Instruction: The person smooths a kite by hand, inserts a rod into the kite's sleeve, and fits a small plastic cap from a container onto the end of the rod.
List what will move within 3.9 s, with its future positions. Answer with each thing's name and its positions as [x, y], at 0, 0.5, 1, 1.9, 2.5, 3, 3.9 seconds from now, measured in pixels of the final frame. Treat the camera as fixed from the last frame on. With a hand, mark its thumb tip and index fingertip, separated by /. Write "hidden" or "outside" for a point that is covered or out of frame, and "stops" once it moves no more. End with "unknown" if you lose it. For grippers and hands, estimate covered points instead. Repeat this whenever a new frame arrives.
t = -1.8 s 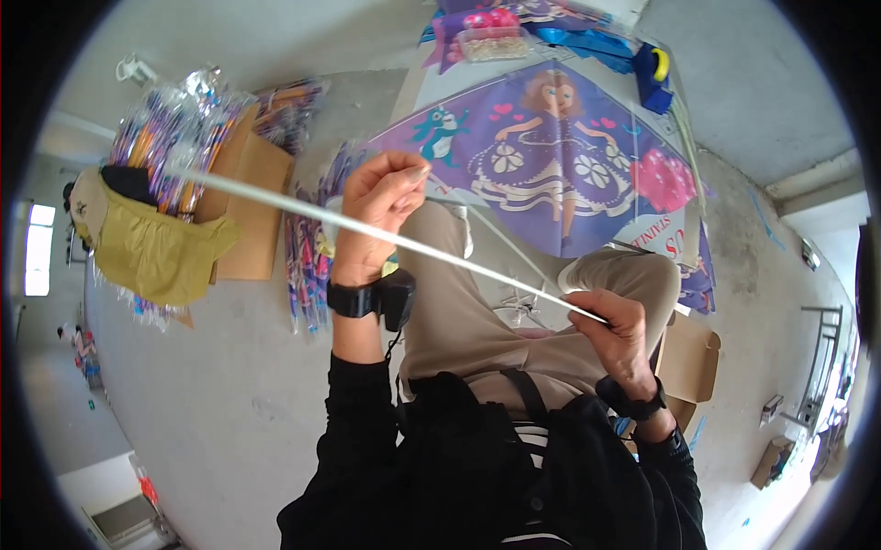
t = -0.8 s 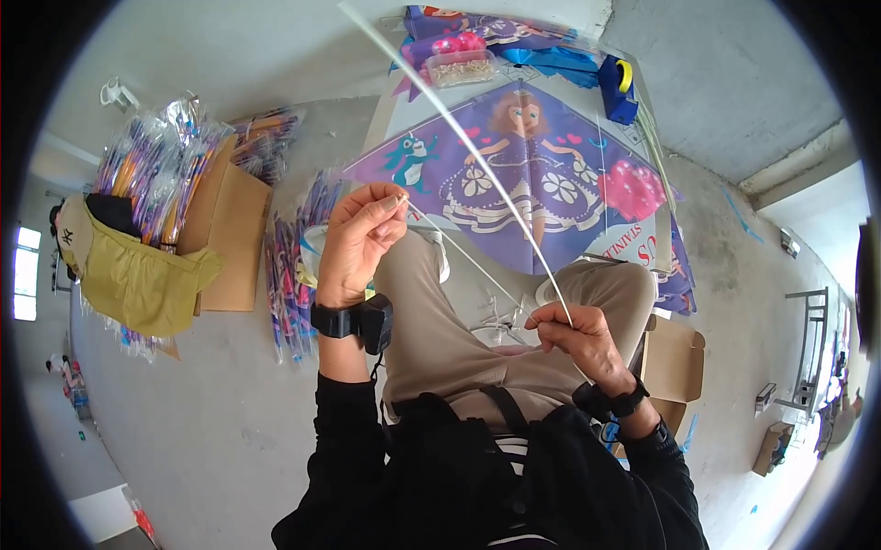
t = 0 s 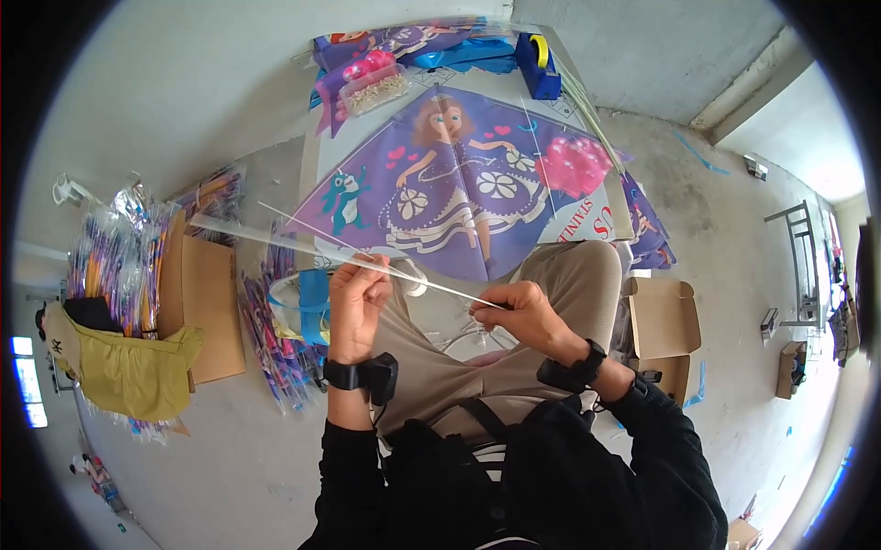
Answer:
thin white kite rod: [351, 260] [391, 182] [503, 114] [521, 116] [407, 104] [422, 249] [484, 191]
thin white kite rod: [369, 257] [393, 199] hidden hidden hidden hidden hidden
left hand: [387, 262]/[388, 265] [413, 202]/[415, 204] [433, 206]/[436, 200] [399, 247]/[404, 245] [395, 239]/[401, 235] [371, 219]/[387, 214] [377, 280]/[396, 280]
right hand: [477, 311]/[475, 311] [493, 261]/[489, 263] [527, 190]/[527, 190] [556, 184]/[560, 184] [497, 114]/[504, 109] [483, 296]/[489, 301] [492, 237]/[487, 234]

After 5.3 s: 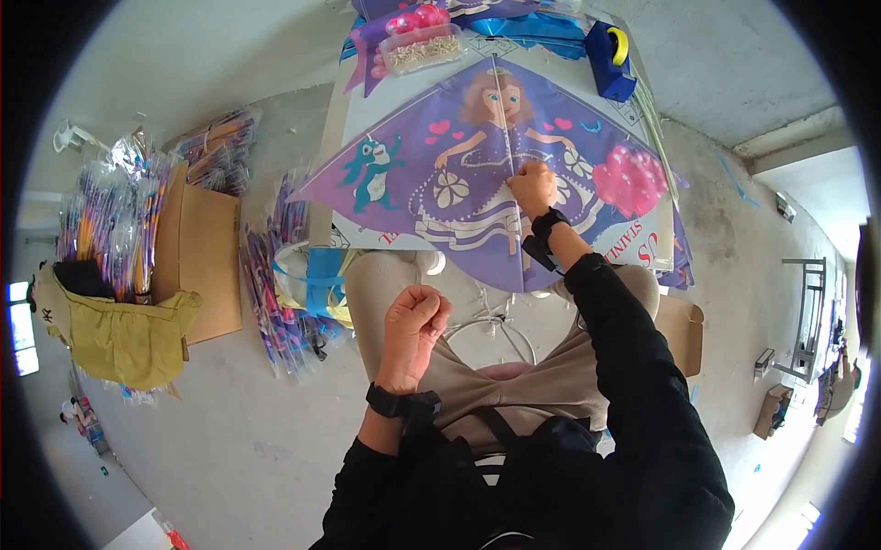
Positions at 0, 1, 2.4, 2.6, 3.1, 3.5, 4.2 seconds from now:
thin white kite rod: [509, 154] [583, 364] [590, 394] [589, 394] [513, 336] [456, 271] [528, 129]
left hand: [434, 300]/[438, 294] [567, 345]/[574, 339] [482, 326]/[497, 323] [490, 330]/[500, 326] [460, 301]/[464, 304] [430, 255]/[436, 259] [405, 61]/[419, 74]
right hand: [511, 179]/[518, 179] [593, 387]/[589, 374] [574, 381]/[567, 366] [566, 375]/[563, 364] [559, 377]/[559, 365] [570, 365]/[569, 353] [609, 222]/[603, 214]

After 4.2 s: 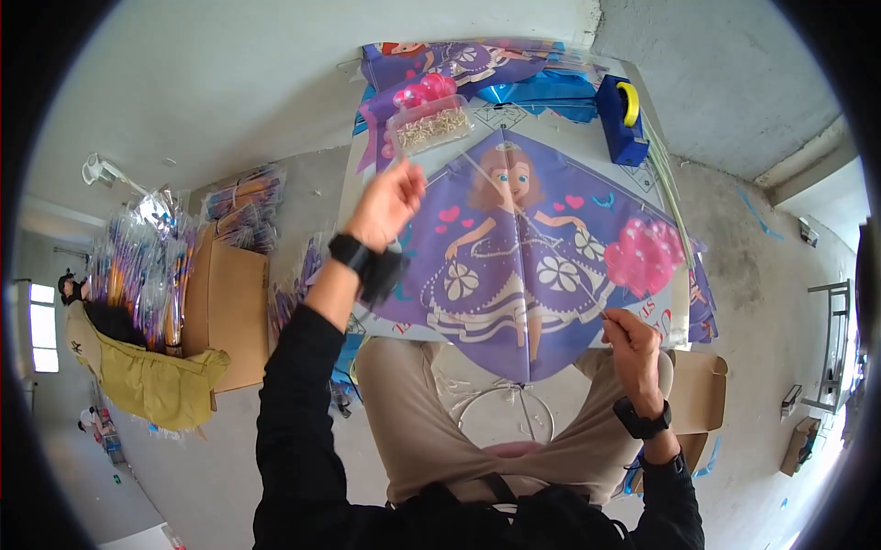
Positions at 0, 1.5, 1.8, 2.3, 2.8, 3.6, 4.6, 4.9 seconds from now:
thin white kite rod: [530, 228] hidden hidden hidden hidden hidden [550, 104] [550, 137]
left hand: [403, 159]/[419, 171] [443, 297]/[445, 285] [449, 305]/[452, 289] [497, 319]/[504, 276] [500, 290]/[503, 250] [515, 236]/[519, 206] [514, 220]/[517, 190] [512, 219]/[514, 190]
right hand: [609, 325]/[605, 316] [579, 143]/[576, 141] [591, 155]/[588, 150] [593, 271]/[595, 243] [604, 303]/[613, 265] [554, 284]/[547, 263] [580, 144]/[578, 141] [595, 167]/[598, 162]

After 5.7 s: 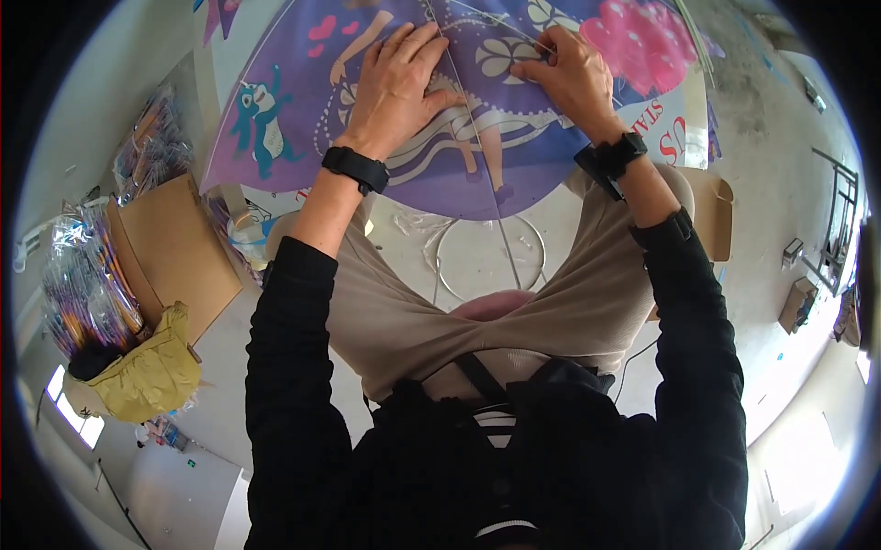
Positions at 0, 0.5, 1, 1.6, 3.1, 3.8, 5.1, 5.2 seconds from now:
thin white kite rod: [475, 12] [475, 13] outside outside [325, 70] [320, 88] [543, 5] [548, 8]
left hand: [458, 96]/[446, 42] [463, 95]/[447, 41] [462, 93]/[443, 38] [461, 97]/[443, 40] [415, 21]/outside [383, 39]/[383, 6] [467, 99]/[454, 52] [466, 100]/[454, 52]
right hand: [518, 69]/[544, 51] [518, 68]/[544, 51] [520, 68]/[546, 50] [523, 69]/[545, 52] [459, 90]/[471, 84] [459, 94]/[472, 87] [581, 80]/[595, 75] [581, 79]/[594, 74]

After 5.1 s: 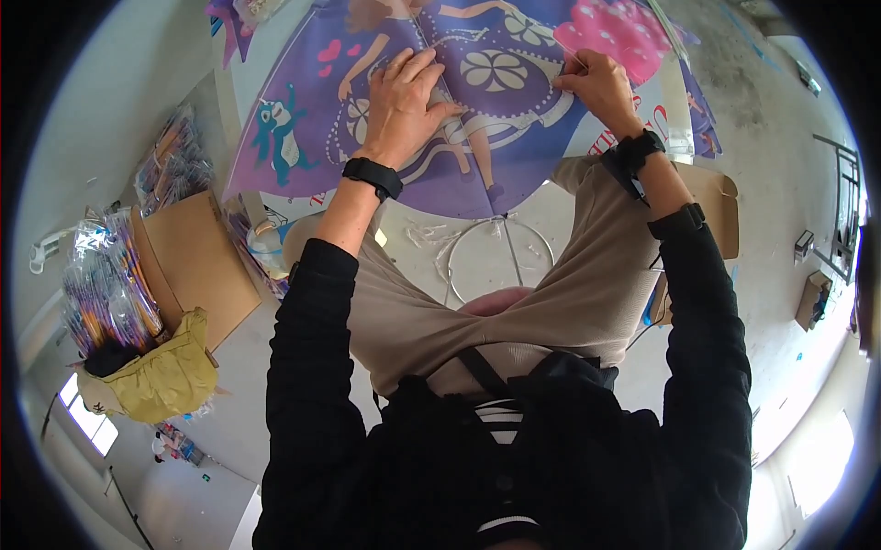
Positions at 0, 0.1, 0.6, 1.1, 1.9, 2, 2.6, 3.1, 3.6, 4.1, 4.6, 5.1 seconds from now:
thin white kite rod: [516, 16] [521, 19] [535, 24] [536, 23] outside outside outside outside outside outside [493, 83] [471, 72]
left hand: [455, 107]/[440, 66] [455, 107]/[440, 66] [455, 110]/[441, 68] [456, 110]/[443, 72] [432, 104]/[422, 64] [406, 93]/[394, 54] [602, 29]/[600, 35] [607, 30]/[609, 38] outside/[559, 4] outside/[509, 5] [483, 60]/[492, 72] [462, 60]/[472, 70]
right hand: [558, 80]/[571, 75] [558, 80]/[570, 75] [562, 80]/[570, 72] [561, 79]/[569, 72] [567, 75]/[576, 69] [582, 61]/[589, 68] [620, 103]/[597, 120] [633, 119]/[607, 140] [606, 120]/[586, 141] [590, 98]/[583, 119] outside outside

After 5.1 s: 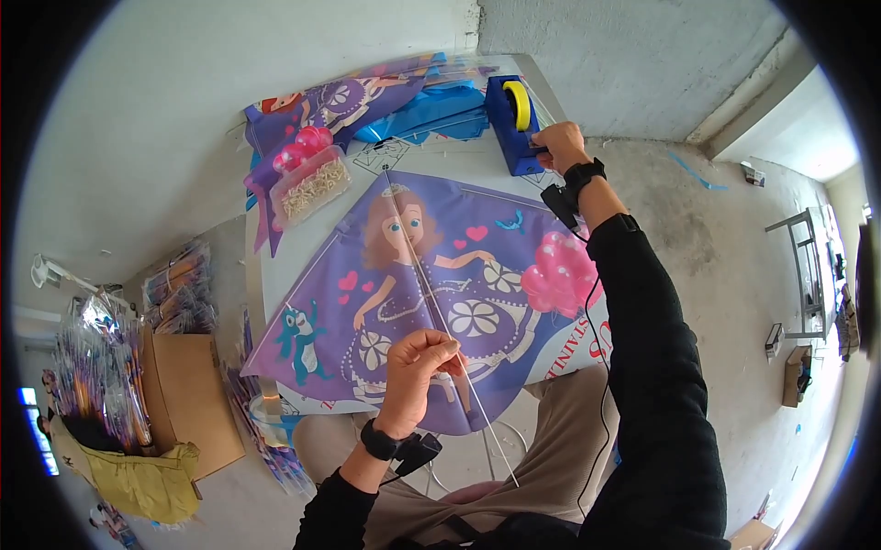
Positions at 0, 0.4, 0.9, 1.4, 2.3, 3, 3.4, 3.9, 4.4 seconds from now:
thin white kite rod: [456, 352] [457, 363] [547, 384] [590, 338] [584, 331] [544, 212] [542, 213] [504, 326] [589, 349]
left hand: [450, 343]/[457, 350] [450, 346]/[457, 354] [540, 346]/[542, 348] [592, 298]/[590, 302] [584, 296]/[581, 300] [531, 176]/[535, 177] [526, 178]/[529, 180] [500, 250]/[502, 254] [592, 306]/[588, 309]
right hand: [534, 136]/[537, 141] [545, 154]/[544, 155] [623, 405]/[617, 410] [635, 438]/[627, 444] [643, 462]/[635, 466] [657, 456]/[648, 462] [656, 456]/[651, 458] [653, 460]/[643, 464] [645, 457]/[635, 462]

